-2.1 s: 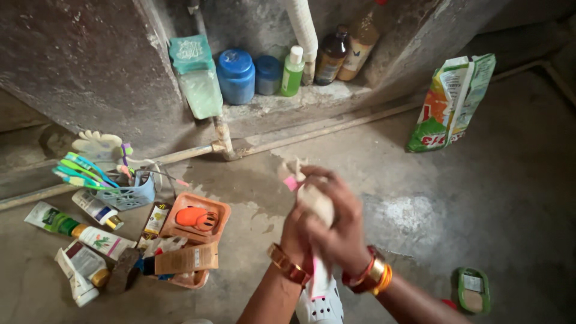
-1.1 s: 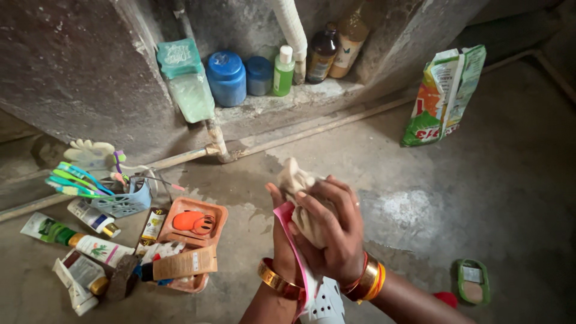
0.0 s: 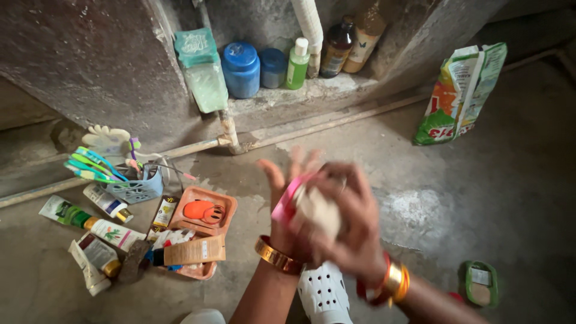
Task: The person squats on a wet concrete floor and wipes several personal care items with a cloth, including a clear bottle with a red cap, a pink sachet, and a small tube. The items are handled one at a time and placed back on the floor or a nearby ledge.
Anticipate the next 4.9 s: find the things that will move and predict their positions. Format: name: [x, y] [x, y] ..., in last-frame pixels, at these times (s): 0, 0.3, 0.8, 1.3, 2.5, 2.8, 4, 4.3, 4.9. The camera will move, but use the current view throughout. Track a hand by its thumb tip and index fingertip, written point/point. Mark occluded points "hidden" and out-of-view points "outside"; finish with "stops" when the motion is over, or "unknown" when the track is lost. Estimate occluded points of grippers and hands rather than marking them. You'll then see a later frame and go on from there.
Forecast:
pink Dettol refill pouch: [290, 202] [318, 168] [324, 174] [317, 178] [317, 174] [313, 167] [291, 162] [281, 160] [283, 153]
beige wiping cloth: [317, 212] [326, 182] [315, 202] [343, 166] [314, 199] [311, 208] [321, 217] [325, 213] [328, 219]
left hand: [259, 167]/[301, 150] [297, 183]/[332, 155] [277, 175]/[322, 157] [305, 176]/[336, 157] [276, 182]/[320, 169] [290, 179]/[318, 170] [264, 175]/[281, 158] [274, 176]/[281, 161] [292, 180]/[303, 171]
right hand: [299, 227]/[311, 184] [320, 197]/[326, 165] [306, 211]/[307, 190] [331, 180]/[335, 161] [300, 220]/[308, 191] [307, 217]/[311, 193] [320, 231]/[324, 203] [316, 217]/[327, 193] [319, 227]/[314, 208]

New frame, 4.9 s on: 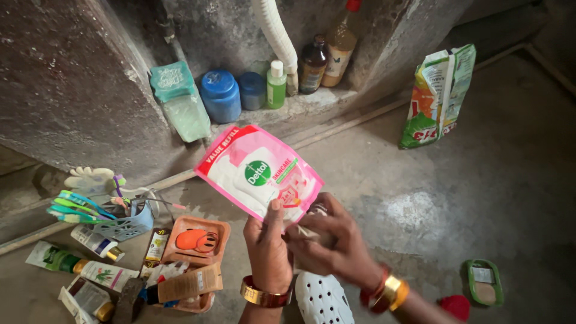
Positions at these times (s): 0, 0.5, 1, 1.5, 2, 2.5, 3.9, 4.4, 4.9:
pink Dettol refill pouch: [261, 176] [285, 176] [275, 173] [272, 171] [282, 177] [277, 182] [266, 176] [314, 184] [274, 191]
beige wiping cloth: [311, 236] [288, 218] [324, 178] [297, 196] [281, 224] [309, 179] [302, 189] [343, 216] [286, 224]
left hand: [272, 202]/[283, 191] [266, 211]/[287, 198] [260, 206]/[285, 187] [258, 207]/[286, 189] [271, 210]/[289, 190] [262, 210]/[292, 190] [240, 208]/[274, 185] [282, 204]/[259, 186] [252, 203]/[279, 189]
right hand: [304, 245]/[297, 226] [297, 245]/[300, 197] [323, 206]/[333, 166] [291, 232]/[305, 178] [293, 258]/[280, 234] [311, 208]/[307, 175] [309, 212]/[299, 195] [329, 207]/[317, 179] [291, 248]/[280, 231]

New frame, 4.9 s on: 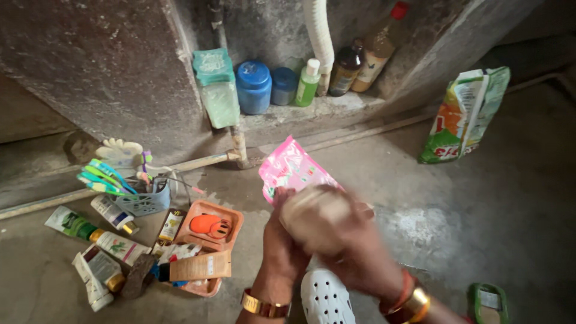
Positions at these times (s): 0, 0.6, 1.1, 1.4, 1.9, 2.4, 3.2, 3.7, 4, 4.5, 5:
pink Dettol refill pouch: [301, 183] [302, 192] [309, 177] [303, 186] [278, 242] [289, 196] [331, 179] [333, 173] [329, 182] [324, 178] [309, 168]
beige wiping cloth: [315, 216] [322, 186] [299, 197] [292, 220] [278, 246] [312, 197] [358, 185] [358, 198] [358, 199] [356, 172] [333, 196]
left hand: [279, 191]/[306, 181] [269, 193]/[305, 177] [261, 184]/[304, 168] [258, 187]/[304, 176] [229, 250]/[270, 217] [255, 207]/[289, 174] [298, 189]/[332, 159] [307, 184]/[345, 159] [298, 182]/[337, 162] [288, 179]/[326, 159] [279, 172]/[319, 159]
right hand: [315, 241]/[310, 222] [318, 215]/[310, 183] [302, 231]/[289, 199] [303, 257]/[277, 224] [293, 269]/[258, 273] [317, 223]/[301, 190] [359, 210]/[348, 172] [356, 226]/[341, 191] [357, 230]/[343, 187] [352, 198]/[346, 157] [329, 224]/[316, 186]

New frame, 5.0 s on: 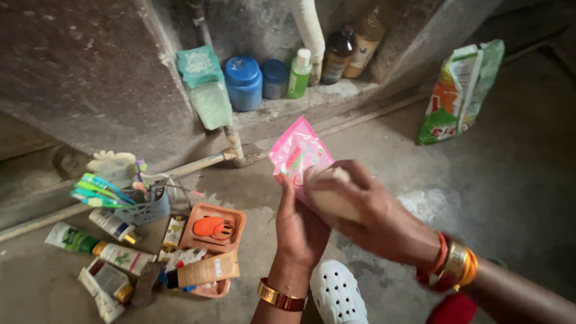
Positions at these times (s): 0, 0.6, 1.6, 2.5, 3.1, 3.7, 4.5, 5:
pink Dettol refill pouch: [306, 167] [312, 173] [334, 179] [311, 169] [286, 172] [295, 174] [279, 184] [260, 181]
beige wiping cloth: [333, 193] [349, 176] [353, 164] [317, 197] [290, 210] [271, 192] [338, 177] [324, 211]
left hand: [277, 174]/[315, 156] [279, 173]/[317, 155] [278, 188]/[326, 162] [265, 188]/[312, 164] [230, 193]/[283, 162] [237, 205]/[282, 166] [229, 196]/[266, 168] [264, 191]/[273, 173]
right hand: [331, 221]/[315, 185] [341, 198]/[333, 160] [354, 187]/[339, 147] [317, 214]/[307, 167] [305, 232]/[279, 191] [286, 210]/[258, 193] [331, 198]/[321, 168] [336, 236]/[310, 228]

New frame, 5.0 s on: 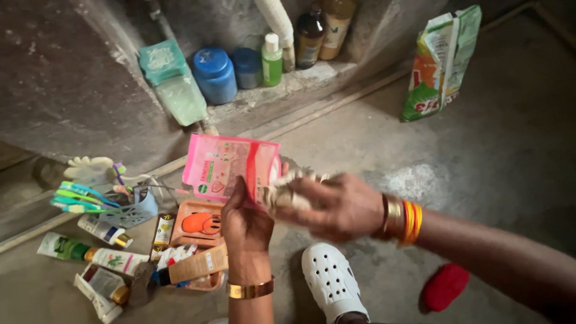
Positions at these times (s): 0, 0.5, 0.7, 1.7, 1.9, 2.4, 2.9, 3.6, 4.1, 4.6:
pink Dettol refill pouch: [232, 169] [240, 166] [239, 170] [251, 180] [244, 187] [259, 187] [268, 180] [282, 168] [286, 177] [277, 180]
beige wiping cloth: [293, 193] [304, 204] [313, 176] [326, 226] [352, 310] [329, 195] [333, 203] [354, 179] [355, 180] [341, 211]
left hand: [236, 179]/[246, 160] [248, 176]/[250, 160] [253, 177]/[252, 160] [268, 186]/[258, 169] [264, 187]/[258, 171] [271, 194]/[273, 183] [286, 188]/[282, 175] [304, 184]/[293, 168] [307, 195]/[300, 177] [295, 191]/[292, 178]
right hand: [309, 216]/[277, 210] [323, 229]/[286, 205] [313, 202]/[307, 150] [333, 252]/[327, 219] [356, 305]/[344, 298] [335, 204]/[318, 178] [338, 203]/[321, 178] [353, 192]/[343, 164] [358, 188]/[346, 166] [346, 209]/[330, 186]

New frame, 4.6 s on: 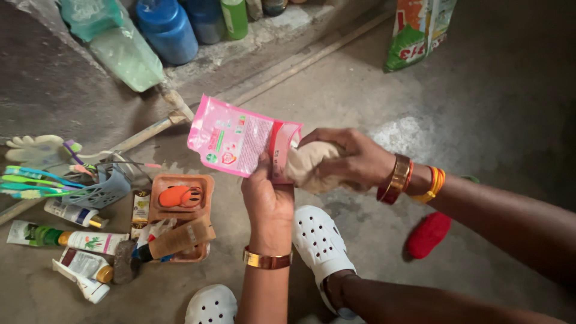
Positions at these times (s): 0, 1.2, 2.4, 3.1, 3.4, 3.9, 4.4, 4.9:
pink Dettol refill pouch: [245, 140] [232, 138] [243, 130] [245, 117] [255, 92] [278, 106] [271, 110] [290, 113]
beige wiping cloth: [315, 167] [305, 208] [294, 155] [254, 137] [261, 111] [305, 46] [310, 173] [270, 169]
left hand: [266, 151]/[262, 137] [250, 151]/[245, 136] [250, 145]/[256, 139] [261, 146]/[265, 127] [258, 123]/[276, 105] [258, 126]/[277, 102] [231, 123]/[252, 102] [252, 122]/[265, 117]
right hand: [321, 164]/[302, 141] [317, 205]/[302, 196] [316, 157]/[302, 132] [284, 154]/[258, 118] [288, 139]/[273, 94] [306, 83]/[308, 27] [310, 110]/[298, 120] [315, 114]/[311, 111]

